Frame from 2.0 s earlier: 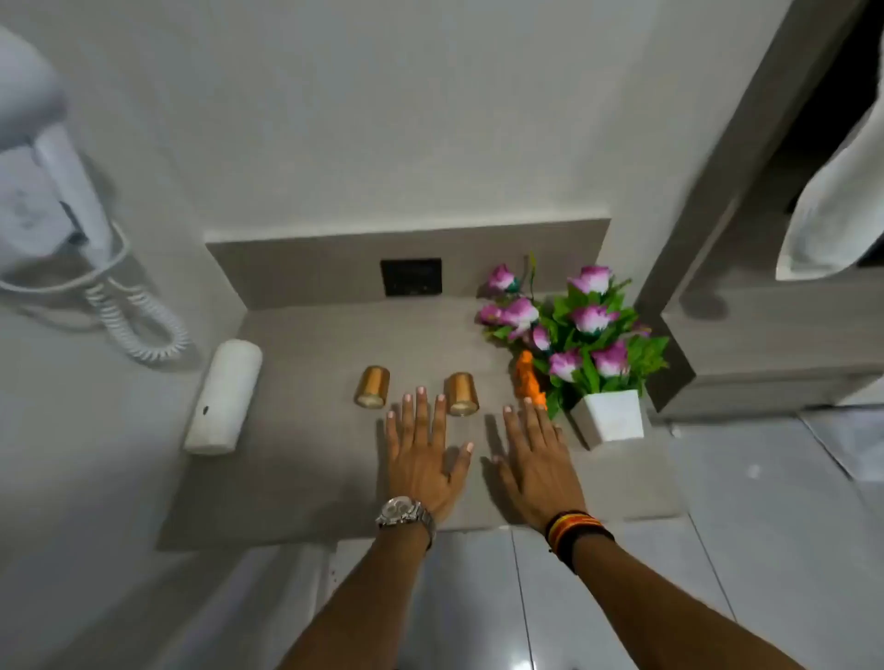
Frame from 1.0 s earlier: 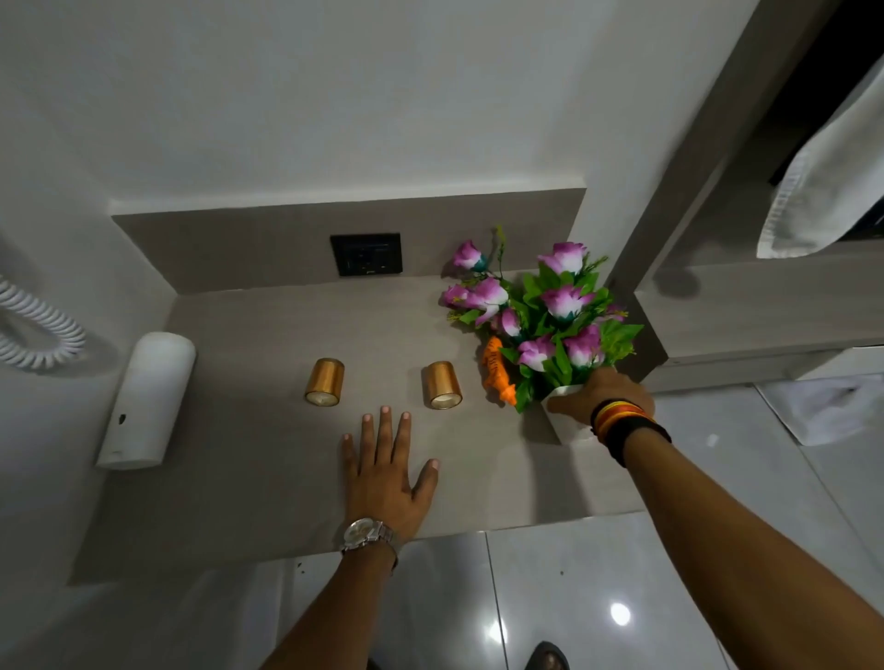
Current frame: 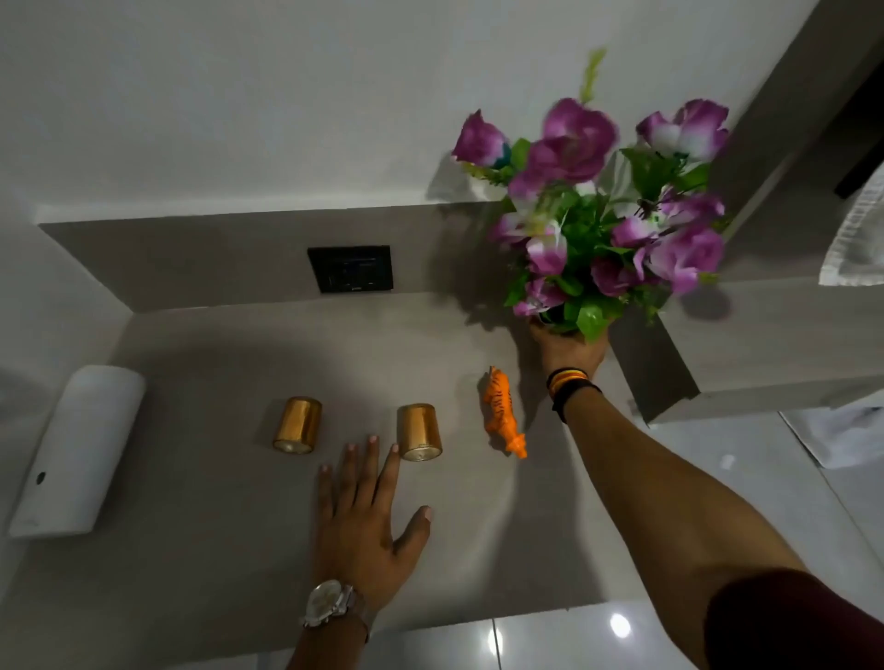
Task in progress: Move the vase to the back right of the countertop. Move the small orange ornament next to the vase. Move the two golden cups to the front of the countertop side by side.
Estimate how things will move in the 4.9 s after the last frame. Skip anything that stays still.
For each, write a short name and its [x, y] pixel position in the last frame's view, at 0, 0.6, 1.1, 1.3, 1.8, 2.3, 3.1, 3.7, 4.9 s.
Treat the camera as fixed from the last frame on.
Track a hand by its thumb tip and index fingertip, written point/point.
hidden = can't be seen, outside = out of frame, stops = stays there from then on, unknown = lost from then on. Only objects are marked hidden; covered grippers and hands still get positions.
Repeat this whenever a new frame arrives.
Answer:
white vase with purple flowers: [591, 235] [584, 235] [584, 235] [584, 235] [590, 231] [572, 231] stops
small orange animal figurine: [503, 410] [501, 411] [479, 326] stops
golden candle cup: [418, 431] [418, 431] [418, 431] [418, 431] [418, 431] [418, 431] [423, 336] [405, 308] [407, 308]
golden candle cup: [297, 424] [297, 424] [297, 424] [297, 424] [297, 424] [297, 424] [297, 424] [297, 424] [295, 313]
left hand: [424, 509]/[392, 448] [423, 511]/[391, 450] [424, 509]/[391, 447] [423, 510]/[391, 448] [423, 509]/[390, 447] [423, 510]/[391, 449] [403, 497]/[373, 439] [405, 498]/[373, 432] [313, 322]/[293, 320]
right hand: [530, 314]/[573, 305] [488, 445]/[518, 429] [477, 342]/[487, 355] [502, 347]/[532, 350] [532, 308]/[572, 296] [518, 384]/[558, 376] [394, 350]/[425, 329] [382, 333]/[414, 308] [381, 440]/[401, 395]

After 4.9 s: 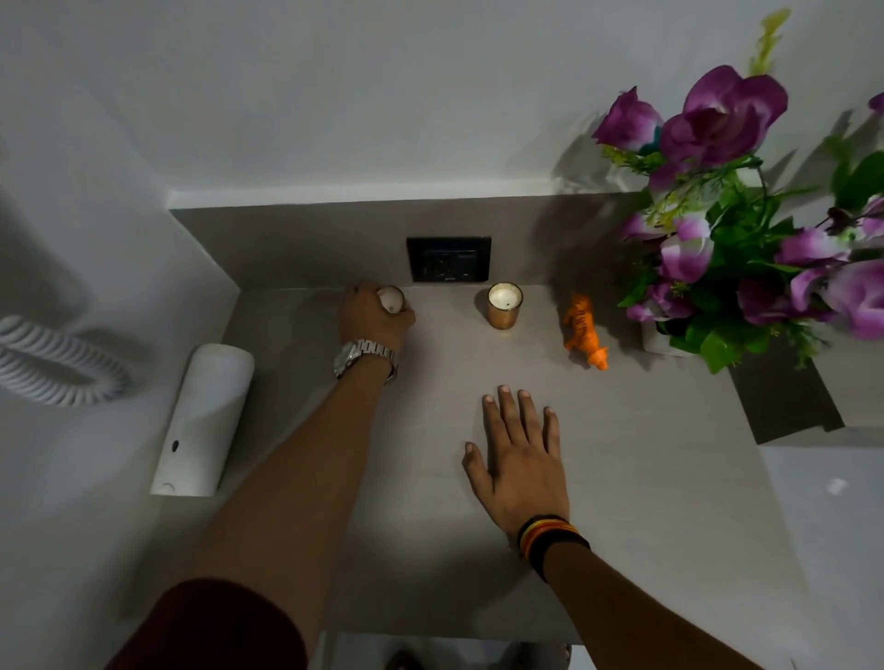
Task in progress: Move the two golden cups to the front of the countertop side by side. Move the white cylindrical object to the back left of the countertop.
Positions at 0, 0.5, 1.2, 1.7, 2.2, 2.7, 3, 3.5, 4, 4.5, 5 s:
white cylindrical air freshener: [203, 420] [203, 420] [203, 420] [203, 420] [203, 420] [203, 420] [203, 420] [205, 413] [223, 295] [214, 303] [219, 267]
left hand: [408, 315]/[388, 311] [425, 361]/[384, 333] [437, 433]/[406, 389] [428, 425]/[401, 384] [415, 322]/[387, 311] [409, 333]/[363, 315] [286, 471]/[228, 441] [243, 460]/[168, 464] [272, 288]/[191, 286] [277, 330]/[217, 340] [274, 305]/[219, 307]
right hand: [472, 443]/[492, 397] [472, 443]/[492, 397] [488, 317]/[526, 291] [466, 377]/[500, 341] [453, 405]/[477, 366] stops

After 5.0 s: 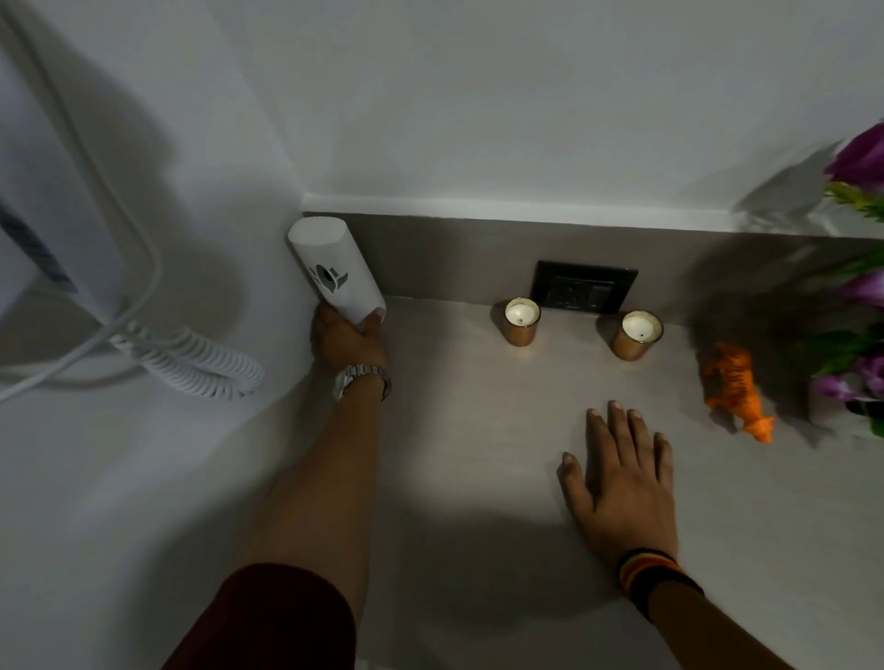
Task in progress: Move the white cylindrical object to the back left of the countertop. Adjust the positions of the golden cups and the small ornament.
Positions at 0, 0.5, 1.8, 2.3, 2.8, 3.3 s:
left hand: [383, 313]/[329, 310] [377, 316]/[334, 313] [464, 436]/[428, 392] stops
right hand: [570, 455]/[598, 411] [571, 456]/[599, 412] [512, 339]/[538, 322] [615, 349]/[658, 336] [640, 413]/[671, 410] [738, 420]/[768, 426]

